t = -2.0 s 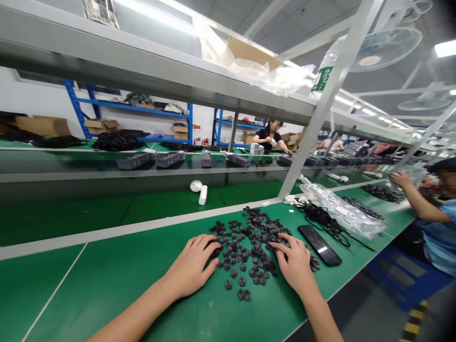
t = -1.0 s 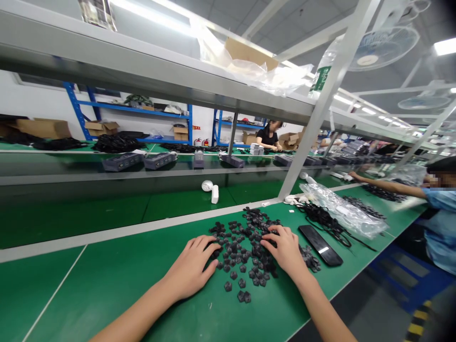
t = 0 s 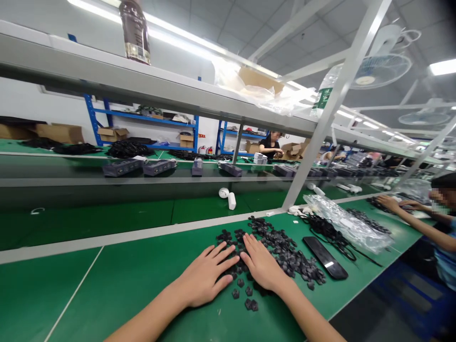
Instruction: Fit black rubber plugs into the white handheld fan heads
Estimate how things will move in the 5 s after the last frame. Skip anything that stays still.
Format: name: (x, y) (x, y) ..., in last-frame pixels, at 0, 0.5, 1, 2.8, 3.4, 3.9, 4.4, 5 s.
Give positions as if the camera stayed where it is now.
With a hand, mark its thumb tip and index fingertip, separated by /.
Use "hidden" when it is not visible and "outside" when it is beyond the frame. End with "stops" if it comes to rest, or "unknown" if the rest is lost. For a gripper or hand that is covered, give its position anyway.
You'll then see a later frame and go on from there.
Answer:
white handheld fan: (229, 198) (229, 198) (231, 197) (139, 260) (134, 272) (130, 280) (126, 291) (142, 287)
left hand: (232, 280)/(243, 259) (222, 277)/(228, 266) (184, 271)/(187, 249) (160, 262)/(157, 281) unknown
right hand: (242, 255)/(243, 237) (230, 251)/(229, 235) (232, 202)/(235, 199) (205, 266)/(204, 261) (193, 250)/(191, 255) (174, 275)/(174, 277) (170, 279)/(181, 286) (170, 284)/(168, 252)

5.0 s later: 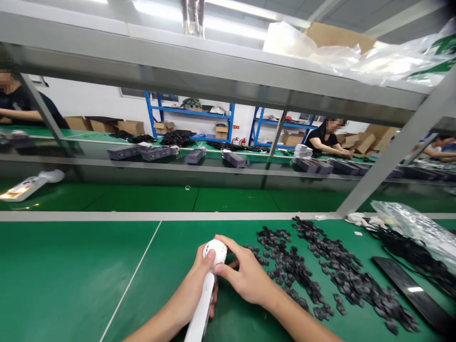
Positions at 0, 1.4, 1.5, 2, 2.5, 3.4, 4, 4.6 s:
white handheld fan: (209, 280) (210, 267) (210, 266) (217, 261) (206, 269) (207, 255) (212, 255) (212, 257)
left hand: (213, 247)/(218, 249) (215, 256)/(214, 238) (215, 259)/(215, 239) (217, 263)/(225, 244) (226, 265)/(220, 256) (208, 268)/(217, 243) (215, 279)/(221, 243) (213, 282)/(222, 252)
right hand: (217, 269)/(214, 237) (226, 262)/(231, 269) (226, 262)/(232, 270) (225, 270)/(219, 240) (225, 261)/(217, 244) (238, 250)/(238, 255) (222, 273)/(228, 277) (220, 273)/(217, 243)

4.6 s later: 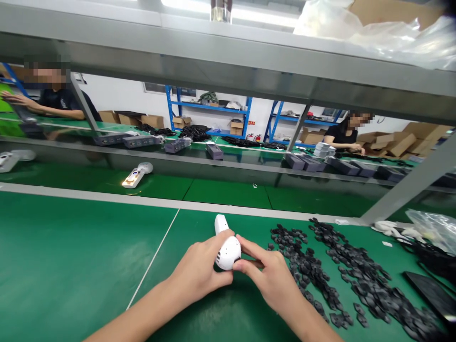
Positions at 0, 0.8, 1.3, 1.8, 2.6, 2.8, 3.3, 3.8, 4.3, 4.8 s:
white handheld fan: (227, 247) (220, 238) (221, 235) (228, 239) (233, 243) (233, 245) (227, 239) (217, 226) (235, 242) (242, 249)
left hand: (227, 270)/(236, 243) (229, 249)/(225, 232) (233, 252)/(228, 231) (235, 267)/(237, 242) (232, 274)/(243, 256) (234, 274)/(243, 259) (233, 253)/(233, 250) (234, 251)/(226, 228) (236, 272)/(237, 250) (234, 278)/(238, 256)
right hand: (234, 262)/(232, 234) (275, 243)/(269, 243) (265, 237)/(265, 241) (241, 259)/(238, 259) (237, 264)/(246, 273) (236, 268)/(245, 274) (272, 234)/(268, 241) (262, 238)/(261, 242) (240, 259)/(240, 263) (236, 269)/(239, 276)

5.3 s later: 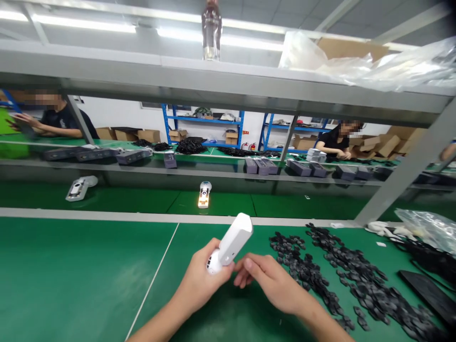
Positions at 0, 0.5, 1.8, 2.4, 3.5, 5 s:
white handheld fan: (229, 246) (190, 188) (217, 280) (229, 281) (228, 285) (234, 260)
left hand: (233, 265)/(228, 261) (198, 196)/(195, 197) (212, 245)/(224, 253) (233, 256)/(234, 261) (243, 270)/(237, 269) (236, 277)/(238, 242)
right hand: (246, 259)/(237, 278) (271, 258)/(269, 262) (240, 267)/(235, 268) (238, 276)/(247, 288) (271, 264)/(271, 264) (244, 275)/(252, 286)

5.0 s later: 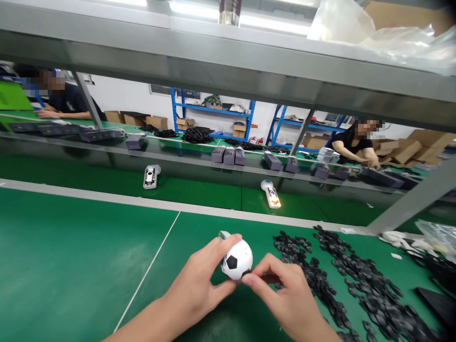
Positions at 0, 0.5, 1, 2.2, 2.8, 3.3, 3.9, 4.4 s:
white handheld fan: (236, 258) (241, 258) (243, 266) (223, 241) (228, 251) (230, 256) (230, 253) (230, 249)
left hand: (236, 276)/(242, 239) (238, 281)/(243, 238) (242, 289)/(248, 247) (231, 257)/(225, 236) (241, 272)/(236, 245) (239, 280)/(239, 252) (234, 251)/(235, 248) (237, 262)/(224, 225)
right hand: (246, 276)/(254, 288) (243, 279)/(253, 278) (240, 292)/(244, 254) (280, 264)/(280, 268) (247, 276)/(243, 273) (238, 279)/(245, 288) (278, 261)/(277, 273) (273, 279)/(276, 291)

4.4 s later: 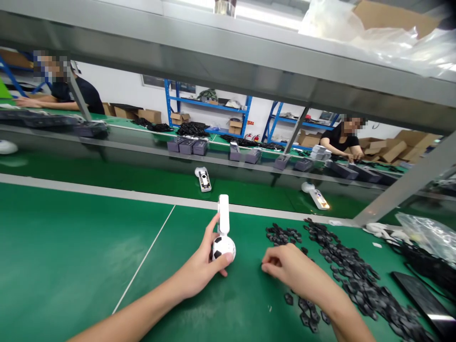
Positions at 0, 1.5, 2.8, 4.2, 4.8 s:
white handheld fan: (224, 237) (186, 177) (241, 181) stops
white handheld fan: (204, 179) (204, 179) (244, 211) (221, 274) (231, 275)
left hand: (231, 250)/(218, 217) (194, 182)/(179, 176) (252, 236)/(244, 221) (230, 244)/(232, 249) (229, 241)/(240, 291)
right hand: (264, 265)/(267, 276) (275, 255)/(276, 254) (266, 228)/(260, 225) (238, 260)/(240, 269) (239, 259)/(237, 224)

